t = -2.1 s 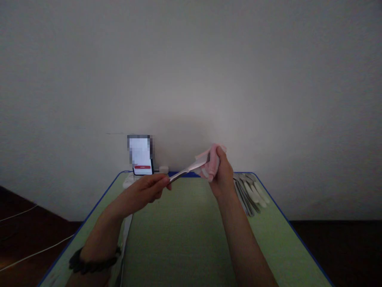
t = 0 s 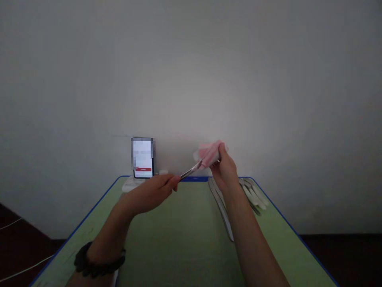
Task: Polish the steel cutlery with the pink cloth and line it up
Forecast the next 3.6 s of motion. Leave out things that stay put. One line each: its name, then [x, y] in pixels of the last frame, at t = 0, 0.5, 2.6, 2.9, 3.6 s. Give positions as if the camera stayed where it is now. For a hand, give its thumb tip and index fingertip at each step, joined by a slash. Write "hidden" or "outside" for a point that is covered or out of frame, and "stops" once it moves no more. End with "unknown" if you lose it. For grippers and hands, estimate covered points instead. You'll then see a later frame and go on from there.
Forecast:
pink cloth: [210, 154] [186, 167] [200, 161] [205, 161] [209, 159]
left hand: [179, 177]/[175, 191] [183, 182]/[178, 193] [185, 179]/[184, 192] [186, 182]/[183, 192] [184, 176]/[185, 176]
right hand: [220, 141]/[213, 148] [191, 150]/[191, 164] [213, 147]/[204, 153] [220, 147]/[208, 157] [223, 150]/[212, 160]

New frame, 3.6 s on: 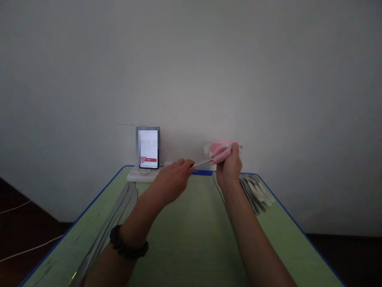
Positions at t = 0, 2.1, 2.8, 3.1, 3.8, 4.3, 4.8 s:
steel table knife: [206, 163] [201, 162] [187, 177] [179, 181] [186, 179] [186, 172] [178, 179]
pink cloth: [220, 151] [198, 159] [190, 192] [190, 197] [204, 196] [210, 188] [190, 191]
left hand: [193, 168]/[193, 168] [191, 182]/[186, 191] [157, 139]/[166, 146] [154, 145]/[149, 157] [159, 144]/[149, 161] [137, 137]/[138, 154] [148, 146]/[145, 162]
right hand: [235, 142]/[223, 152] [215, 145]/[203, 158] [176, 177]/[186, 188] [174, 187]/[186, 194] [187, 190]/[201, 195] [197, 184]/[201, 190] [174, 191]/[181, 194]

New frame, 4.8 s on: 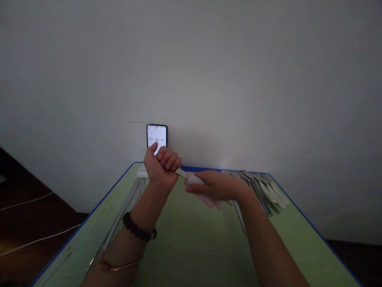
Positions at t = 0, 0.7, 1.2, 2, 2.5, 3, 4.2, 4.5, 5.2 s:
steel table knife: [189, 177] [193, 171] [190, 174] [193, 178] [203, 171] [206, 171] [199, 172] [198, 174] [194, 175]
pink cloth: [201, 190] [214, 181] [201, 188] [209, 195] [210, 185] [214, 185] [206, 184] [205, 184] [204, 188]
left hand: [159, 143]/[156, 160] [146, 140]/[144, 159] [161, 138]/[155, 159] [152, 136]/[145, 155] [169, 139]/[170, 150] [165, 139]/[166, 147] [173, 142]/[168, 154] [177, 144]/[171, 156] [173, 145]/[166, 159]
right hand: [185, 189]/[192, 192] [201, 184]/[205, 184] [185, 185]/[193, 189] [192, 191]/[200, 196] [193, 174]/[201, 184] [197, 174]/[207, 185] [190, 176]/[201, 185] [189, 176]/[199, 185] [186, 178]/[199, 186]

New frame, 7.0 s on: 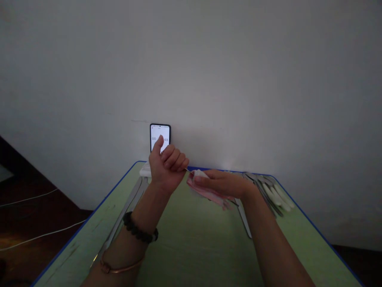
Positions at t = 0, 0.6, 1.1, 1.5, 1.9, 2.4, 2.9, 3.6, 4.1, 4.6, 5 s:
pink cloth: [206, 188] [204, 186] [208, 187] [214, 186] [212, 188] [215, 183] [200, 183] [203, 189] [211, 188] [205, 187] [208, 187]
left hand: [163, 138]/[161, 160] [172, 141]/[162, 159] [171, 140]/[163, 160] [160, 139]/[153, 157] [162, 139]/[155, 158] [154, 140]/[147, 156] [170, 140]/[163, 158] [172, 138]/[163, 156] [157, 135]/[148, 154] [162, 132]/[153, 154] [163, 135]/[157, 156]
right hand: [192, 179]/[199, 189] [192, 178]/[199, 186] [199, 180]/[205, 188] [204, 181]/[207, 190] [200, 182]/[204, 190] [204, 181]/[206, 187] [188, 179]/[193, 184] [191, 184]/[195, 189] [203, 187]/[203, 191] [198, 185]/[196, 189] [199, 185]/[201, 190]

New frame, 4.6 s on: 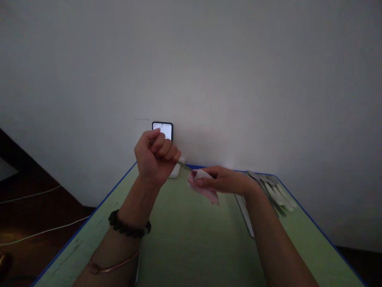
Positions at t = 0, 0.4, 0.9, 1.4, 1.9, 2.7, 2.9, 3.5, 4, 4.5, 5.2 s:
steel table knife: [188, 168] [189, 168] [190, 175] [185, 176] [191, 187] [193, 174] [188, 181] [176, 175] [171, 182] [198, 199] [197, 199]
pink cloth: [203, 185] [206, 185] [195, 188] [190, 188] [197, 197] [202, 192] [198, 195] [197, 195] [212, 185] stops
left hand: [159, 129]/[149, 151] [161, 132]/[153, 153] [188, 142]/[177, 159] [185, 143]/[175, 159] [195, 146]/[183, 163] [201, 175]/[200, 169] [194, 180]/[196, 186] [186, 175]/[187, 180] [173, 171]/[177, 183] [202, 202]/[195, 213] [202, 201]/[196, 210]
right hand: [196, 183]/[195, 187] [196, 183]/[199, 188] [184, 186]/[194, 192] [177, 181]/[187, 190] [189, 193]/[194, 201] [196, 192]/[199, 193] [195, 199]/[197, 195] [194, 196]/[195, 195] [209, 184]/[208, 185] unknown

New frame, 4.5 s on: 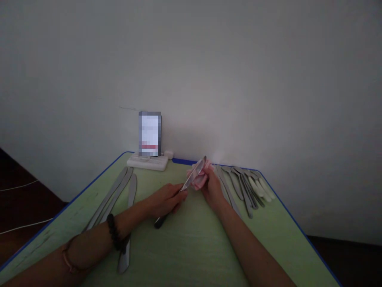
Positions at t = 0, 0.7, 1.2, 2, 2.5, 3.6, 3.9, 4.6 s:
steel table knife: [184, 188] [183, 188] [184, 190] [182, 188] [190, 186] [186, 190] [188, 193] [189, 199]
pink cloth: [198, 176] [197, 176] [194, 178] [190, 174] [205, 169] [191, 175] [193, 175] [193, 172]
left hand: [187, 191]/[180, 201] [188, 190]/[181, 199] [189, 191]/[181, 202] [185, 189]/[183, 195] [186, 194]/[185, 196] [186, 198]/[184, 192] [181, 201]/[181, 202] [187, 209]/[179, 213]

